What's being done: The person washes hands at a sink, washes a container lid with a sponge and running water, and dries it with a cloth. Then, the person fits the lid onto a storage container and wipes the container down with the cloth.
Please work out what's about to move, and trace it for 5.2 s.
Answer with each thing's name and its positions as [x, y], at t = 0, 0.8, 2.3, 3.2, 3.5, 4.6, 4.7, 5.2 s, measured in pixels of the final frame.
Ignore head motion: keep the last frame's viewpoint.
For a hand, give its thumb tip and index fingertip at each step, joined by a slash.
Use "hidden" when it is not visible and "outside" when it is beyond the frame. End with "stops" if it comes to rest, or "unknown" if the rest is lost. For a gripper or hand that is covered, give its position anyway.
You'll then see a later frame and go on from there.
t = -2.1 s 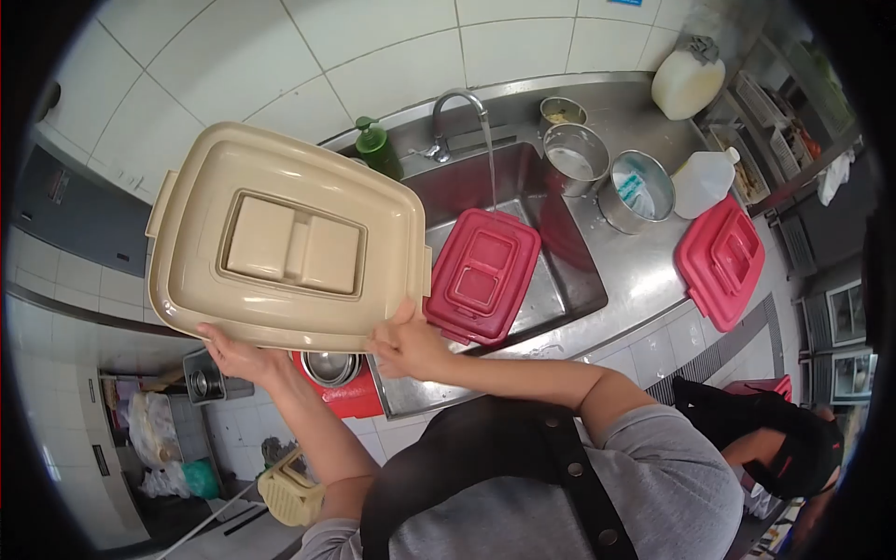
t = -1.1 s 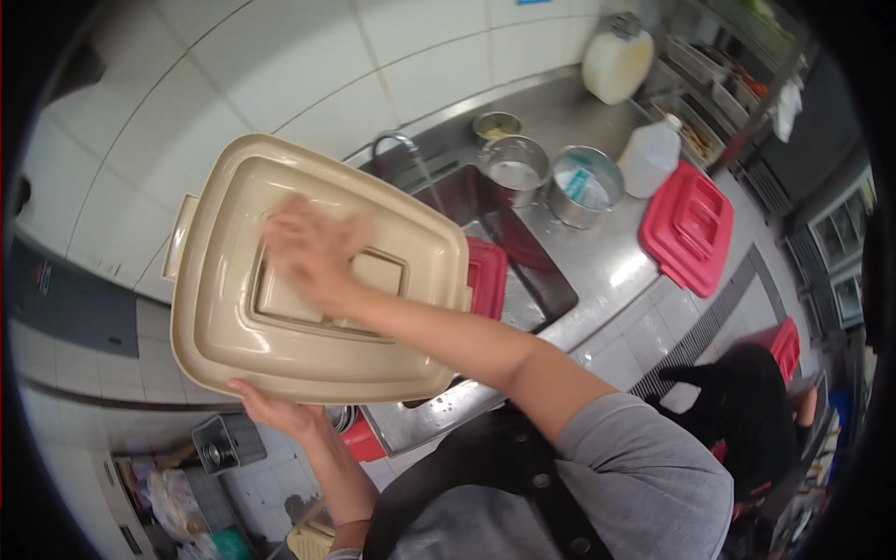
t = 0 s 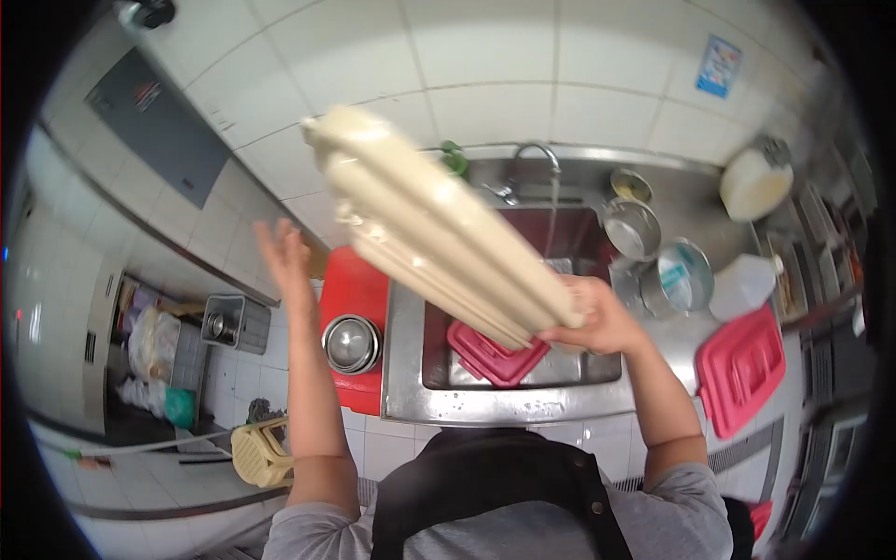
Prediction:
beige plastic lid: [437, 235] [365, 241] [296, 216] [219, 336] [234, 324] [439, 273] [464, 291] [572, 436]
peach cloth: hidden [728, 422] [635, 370] [531, 332] [554, 319] [658, 350] stops
pink-red plastic lid: [742, 370] [742, 370] [596, 335] [505, 309] [516, 326] stops
left hand: [281, 237]/[273, 221] [264, 246]/[288, 224] [179, 269]/[194, 249] [148, 412]/[157, 398] [156, 411]/[166, 394] [310, 251]/[346, 236] [331, 255]/[370, 241] [491, 360]/[527, 358]
right hand: [545, 340]/[532, 294] [762, 413]/[761, 411] [649, 343]/[652, 317] [522, 307]/[527, 304] [538, 304]/[544, 302] [518, 474]/[550, 460] [516, 488]/[550, 477] [489, 522]/[527, 526]

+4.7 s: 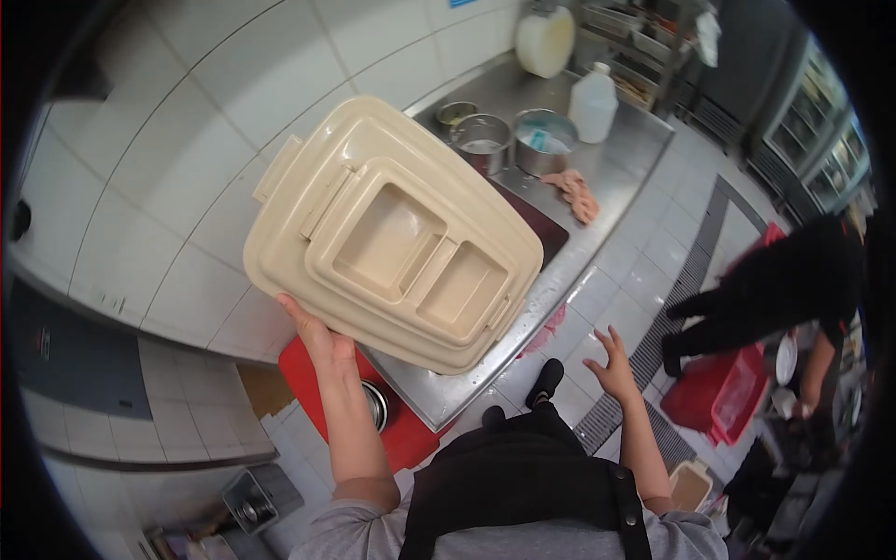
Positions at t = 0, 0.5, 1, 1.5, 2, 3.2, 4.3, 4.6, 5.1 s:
beige plastic lid: [399, 245] [577, 281] [641, 359] [666, 439] [667, 490] [565, 433] [574, 450] [594, 457] [621, 436]
peach cloth: [575, 195] [575, 195] [575, 195] [575, 195] [575, 195] [575, 195] [674, 485] outside outside
left hand: [278, 299]/[300, 273] [464, 263]/[488, 253] [597, 320]/[597, 309] [660, 388]/[653, 388] [681, 445]/[673, 452] [503, 415]/[515, 418] [525, 412]/[540, 419] [588, 410]/[591, 416] [651, 398]/[639, 404]
right hand: [585, 366]/[597, 333] [598, 416]/[626, 387] unknown

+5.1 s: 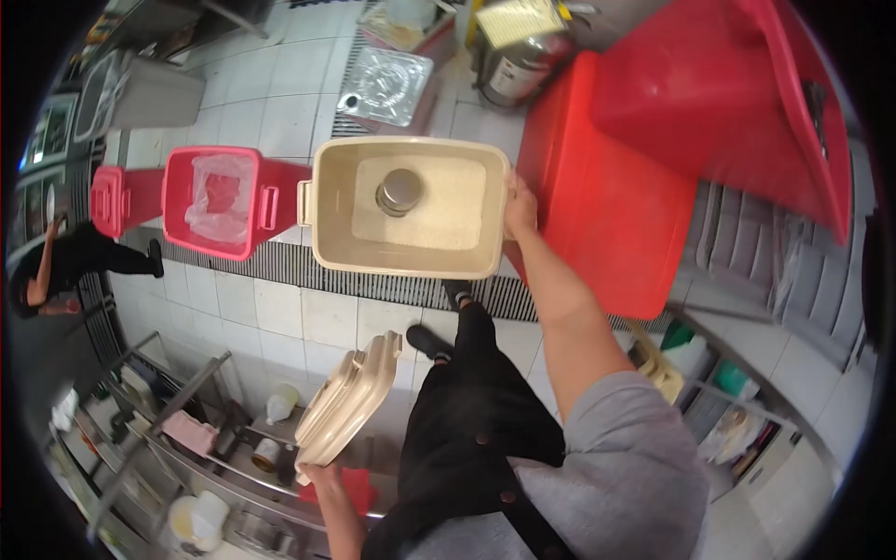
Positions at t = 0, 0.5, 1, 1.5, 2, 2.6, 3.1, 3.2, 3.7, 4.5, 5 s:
beige plastic lid: [347, 403] [340, 357] [335, 362] [333, 361] [345, 374] [367, 379] [328, 376] [313, 375] [360, 225] [412, 204] [406, 203]
peach cloth: [520, 260] [521, 240] [507, 260] [516, 242] [488, 164] [319, 176] [422, 260] [473, 266] [524, 335] [490, 321] [492, 282]
left hand: [296, 461]/[309, 441] [270, 403]/[285, 387] [262, 394]/[282, 378] [268, 398]/[285, 382] [285, 417]/[300, 400] [319, 435]/[329, 417] [276, 421]/[287, 404] [258, 414]/[272, 398] [254, 282]/[287, 247] [329, 268]/[361, 285] [324, 213]/[305, 202]
right hand: [509, 196]/[514, 175] [532, 222]/[537, 209] [509, 257]/[511, 248] [510, 249]/[522, 231] [491, 147]/[498, 143] [292, 213]/[297, 212] [427, 291]/[421, 281] [470, 282]/[465, 270] [522, 350]/[518, 335] [510, 294]/[511, 297] [488, 236]/[516, 232]

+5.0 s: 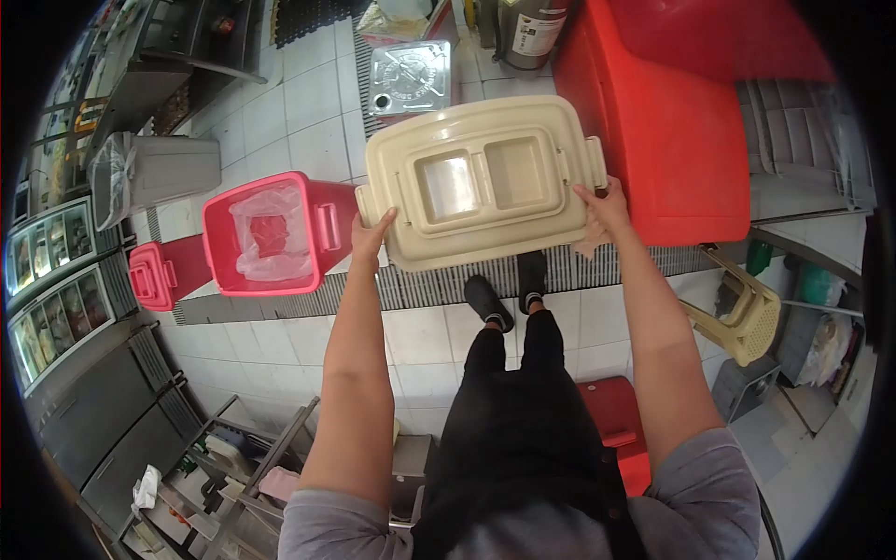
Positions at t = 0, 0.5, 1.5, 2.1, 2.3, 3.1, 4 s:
beige plastic lid: [477, 179] [485, 178] [506, 187] [514, 205] [513, 205] [519, 209] [479, 187]
peach cloth: [591, 238] [600, 210] [552, 278] [550, 197] [495, 237] [570, 158] hidden
beige storage container: [479, 193] [486, 189] [512, 203] [539, 229] [541, 226] [539, 239] [511, 225]
left hand: [393, 211]/[367, 209] [405, 228]/[377, 238] [489, 242]/[465, 220] [493, 255]/[478, 238] [495, 253]/[481, 242] [510, 249]/[497, 247] [398, 208]/[378, 188]
right hand: [574, 190]/[597, 180] [572, 167]/[594, 152] [572, 285]/[561, 278] [541, 200]/[556, 190] [491, 237]/[493, 230] [551, 178]/[549, 158] [587, 163]/[578, 155]

